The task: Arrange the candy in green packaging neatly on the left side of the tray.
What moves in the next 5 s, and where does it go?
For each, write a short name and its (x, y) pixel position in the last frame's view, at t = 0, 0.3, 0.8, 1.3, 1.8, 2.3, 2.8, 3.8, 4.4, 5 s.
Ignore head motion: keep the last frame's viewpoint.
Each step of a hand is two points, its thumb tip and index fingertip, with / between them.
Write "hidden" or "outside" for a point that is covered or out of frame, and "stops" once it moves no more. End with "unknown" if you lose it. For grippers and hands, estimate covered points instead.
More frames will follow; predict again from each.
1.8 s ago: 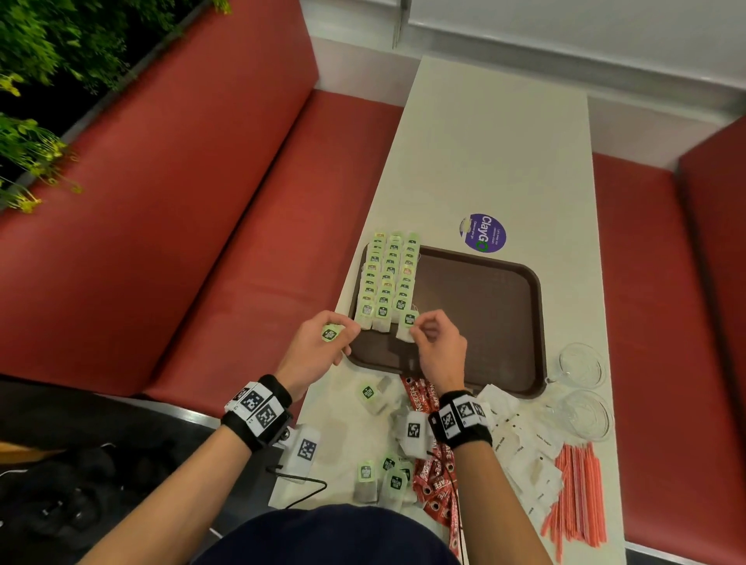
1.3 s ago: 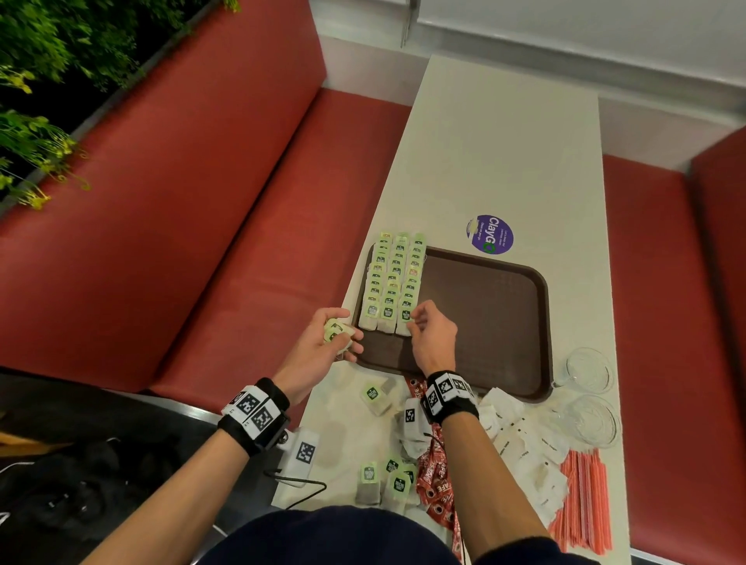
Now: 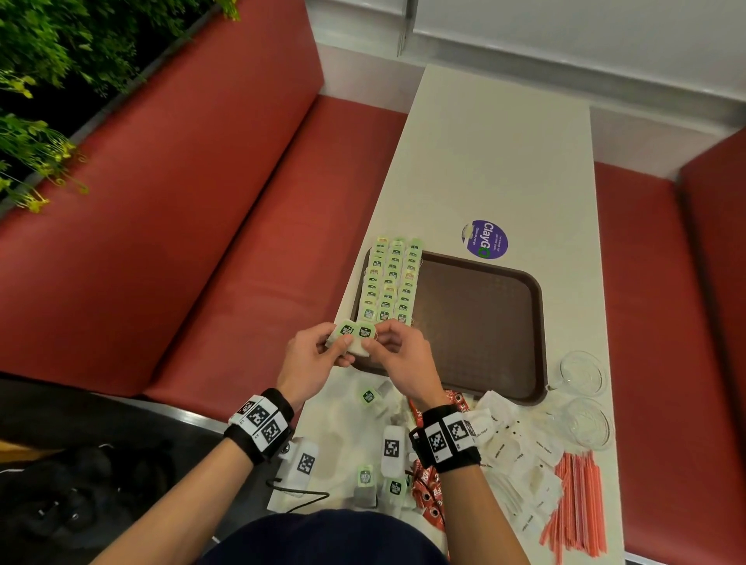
green candy packet: (364, 338) (378, 328) (363, 326) stops
green candy packet: (344, 333) (328, 328) (329, 330) (336, 324) (381, 332) stops
green candy packet: hidden hidden hidden hidden hidden hidden (388, 394) (387, 405) (406, 375) (401, 337)
green candy packet: (372, 400) (372, 400) (372, 400) (372, 400) (372, 400) (372, 400) (372, 400) (350, 430) (354, 386) (344, 361)
green candy packet: hidden hidden hidden hidden hidden hidden hidden hidden (371, 394) (357, 365)
left hand: (348, 337)/(351, 339) (331, 332)/(335, 335) (327, 334)/(333, 337) (334, 329)/(335, 328) (340, 336)/(341, 337) (347, 352)/(345, 336) (340, 401)/(345, 400) (361, 436)/(358, 425) (367, 381)/(367, 384) (347, 356)/(349, 359)
right hand: (364, 340)/(370, 337) (376, 333)/(386, 327) (369, 331)/(376, 325) (357, 313)/(362, 321) (390, 337)/(397, 336) (388, 337)/(388, 335) (398, 372)/(396, 375) (386, 406)/(389, 401) (401, 373)/(405, 374) (404, 334)/(409, 335)

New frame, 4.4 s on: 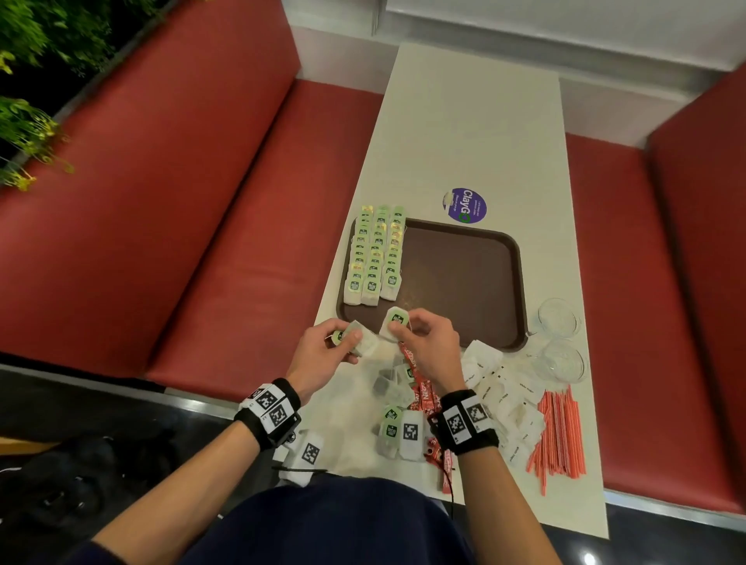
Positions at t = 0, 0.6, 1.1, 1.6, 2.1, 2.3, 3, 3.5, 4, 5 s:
green candy packet: (395, 323) (390, 297) (388, 293) (388, 287) (388, 280) (388, 280) hidden hidden (389, 292) (390, 292)
green candy packet: (347, 338) (336, 319) (337, 314) (335, 304) (339, 308) (342, 313) (340, 291) (352, 304) (358, 295) (353, 295)
green candy packet: (364, 340) (349, 321) (350, 314) (352, 302) (359, 297) (380, 307) (368, 305) (370, 300) stops
left hand: (359, 330)/(359, 334) (339, 311)/(341, 314) (338, 304)/(341, 306) (342, 296)/(344, 294) (353, 314)/(348, 297) (333, 310)/(347, 299) (346, 289)/(353, 289) (348, 294)/(351, 291) (360, 294)/(363, 283) (371, 381)/(368, 369)
right hand: (391, 322)/(394, 323) (392, 294)/(397, 295) (391, 292)/(398, 285) (359, 293)/(365, 289) (372, 307)/(367, 299) (380, 297)/(376, 294) (369, 290)/(367, 290) (377, 282)/(378, 278) (396, 292)/(396, 289) (371, 384)/(379, 370)

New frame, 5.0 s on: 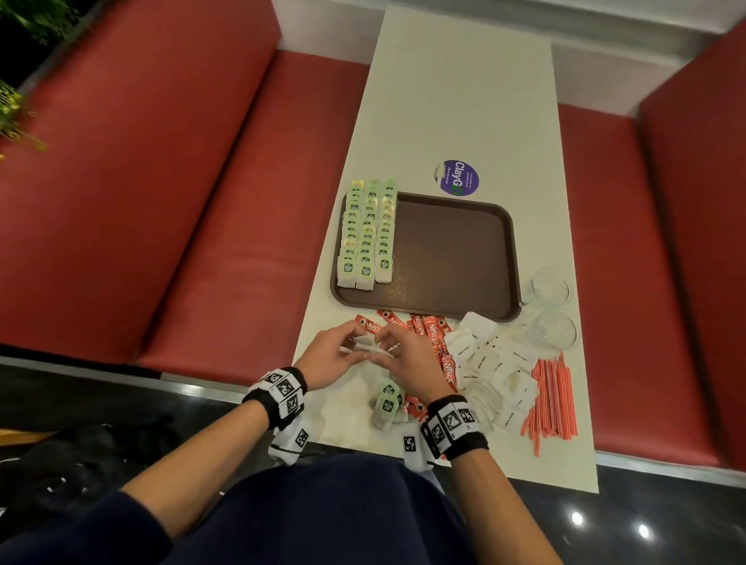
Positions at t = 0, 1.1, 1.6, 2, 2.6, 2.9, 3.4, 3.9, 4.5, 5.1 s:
green candy packet: (375, 347) (395, 276) (384, 279) hidden hidden hidden hidden hidden (384, 277) (384, 277)
green candy packet: (364, 343) (349, 298) (346, 293) (347, 286) (339, 278) (344, 274) (347, 282) stops
green candy packet: hidden (340, 288) (336, 284) (336, 279) (357, 269) (367, 276) (364, 288) stops
green candy packet: hidden hidden hidden hidden hidden (387, 402) (387, 402) (387, 402) (388, 402) (361, 370)
left hand: (368, 355)/(365, 344) (346, 296)/(339, 293) (341, 290)/(334, 286) (342, 284)/(336, 279) (342, 271)/(338, 272) (338, 273)/(345, 267) (344, 275)/(340, 279) (347, 275)/(342, 259) (394, 399)/(386, 370) (370, 372)/(358, 372)
right hand: (368, 358)/(376, 344) (402, 272)/(398, 264) (388, 273)/(387, 261) (366, 256)/(372, 257) (367, 268)/(368, 263) (376, 268)/(376, 263) (368, 278)/(367, 271) (372, 269)/(377, 258) (393, 343)/(402, 342) (397, 340)/(403, 340)

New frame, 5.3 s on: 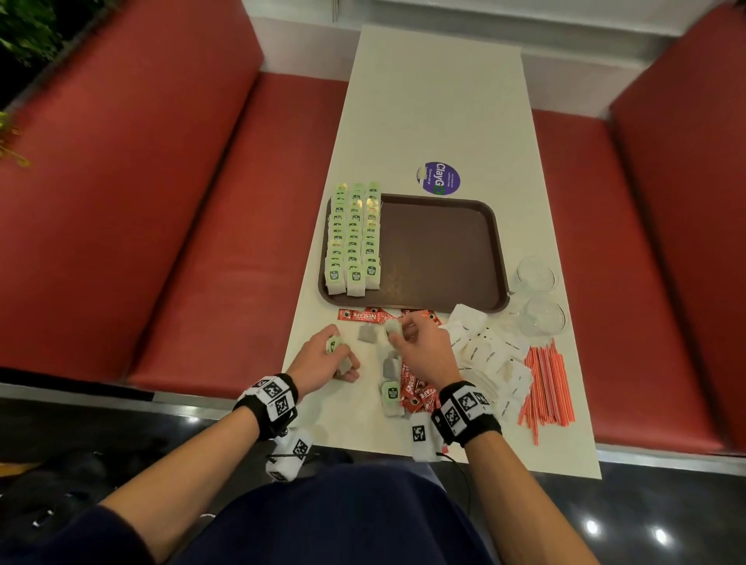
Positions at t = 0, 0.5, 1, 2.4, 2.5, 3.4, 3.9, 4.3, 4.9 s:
green candy packet: (393, 328) (377, 330) (364, 314) (381, 276) (378, 280) (374, 279) (372, 273) (371, 269) (372, 267)
green candy packet: (337, 348) (351, 321) (341, 310) (328, 269) (326, 270) (327, 271) (332, 276) (332, 273) (341, 280)
left hand: (344, 351)/(341, 348) (374, 307)/(385, 328) (367, 314)/(362, 308) (344, 269)/(342, 271) (338, 282)/(338, 272) (341, 277)/(334, 269) (334, 285)/(339, 264) (334, 279)/(339, 258) (353, 293)/(346, 272)
right hand: (390, 331)/(397, 329) (372, 334)/(366, 320) (371, 316)/(374, 310) (382, 274)/(384, 274) (380, 280)/(383, 275) (370, 285)/(372, 272) (368, 277)/(372, 267) (366, 272)/(372, 262) (364, 274)/(373, 259)

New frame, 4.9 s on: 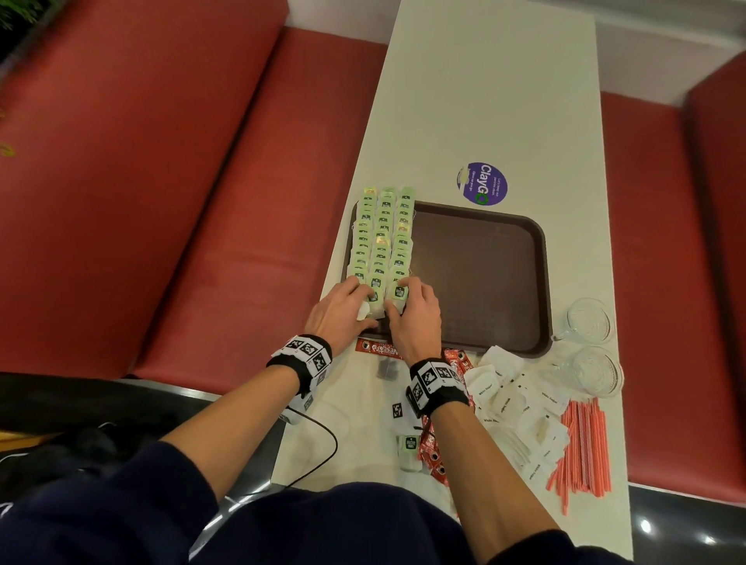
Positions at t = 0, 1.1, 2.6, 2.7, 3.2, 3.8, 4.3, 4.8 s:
green candy packet: (362, 310) (338, 318) (357, 309) (358, 308) (354, 306) stops
green candy packet: hidden (335, 319) (326, 306) (324, 305) (332, 276) (327, 268) (325, 304) (374, 290)
left hand: (375, 323)/(369, 298) (340, 285)/(350, 308) (360, 318)/(332, 314) (356, 315)/(333, 311) (346, 292)/(334, 279) (344, 272)/(323, 271) (328, 302)/(318, 288) (355, 298)/(345, 308)
right hand: (389, 302)/(401, 285) (360, 312)/(364, 305) (365, 308)/(369, 298) (363, 307)/(363, 299) (355, 301)/(355, 295) (358, 302)/(366, 287) (359, 281)/(356, 275) (389, 285)/(390, 291)

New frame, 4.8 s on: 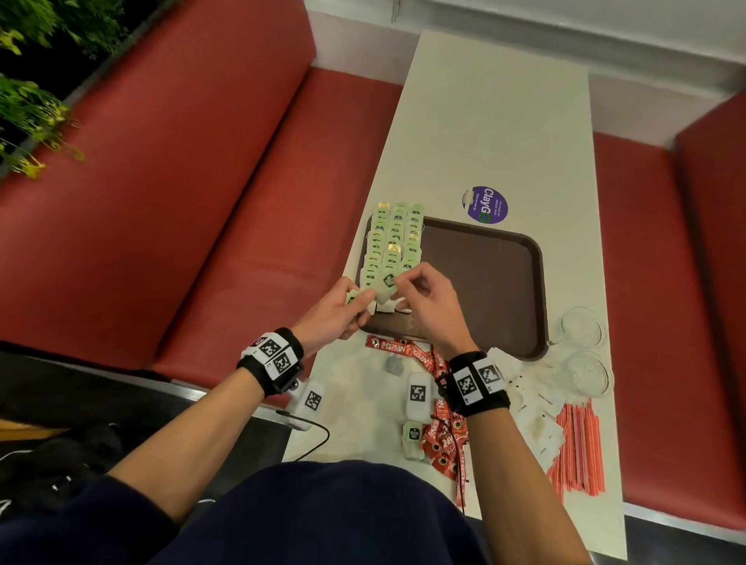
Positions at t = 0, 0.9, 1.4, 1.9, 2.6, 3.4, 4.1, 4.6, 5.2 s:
green candy packet: (387, 285) (384, 305) stops
green candy packet: (354, 297) (345, 288) (411, 300) (406, 307) (406, 301) stops
green candy packet: hidden hidden hidden hidden (418, 389) (409, 380) (415, 353) (400, 335) (398, 312)
green candy packet: (394, 365) (394, 365) (394, 365) (394, 365) (397, 385) (397, 369) (397, 354) (382, 326) (346, 308)
left hand: (370, 290)/(360, 300) (364, 287)/(363, 286) (382, 301)/(383, 295) (380, 317)/(384, 299) (408, 389)/(403, 385) (381, 375)/(377, 373) (402, 343)/(405, 346) (394, 326)/(390, 329) (350, 305)/(349, 310)
right hand: (401, 279)/(401, 285) (391, 284)/(394, 280) (419, 301)/(423, 299) (412, 311)/(415, 305) (429, 361)/(431, 360) (401, 379)/(409, 377) (413, 350)/(415, 342) (410, 330)/(400, 333) (403, 301)/(403, 304)

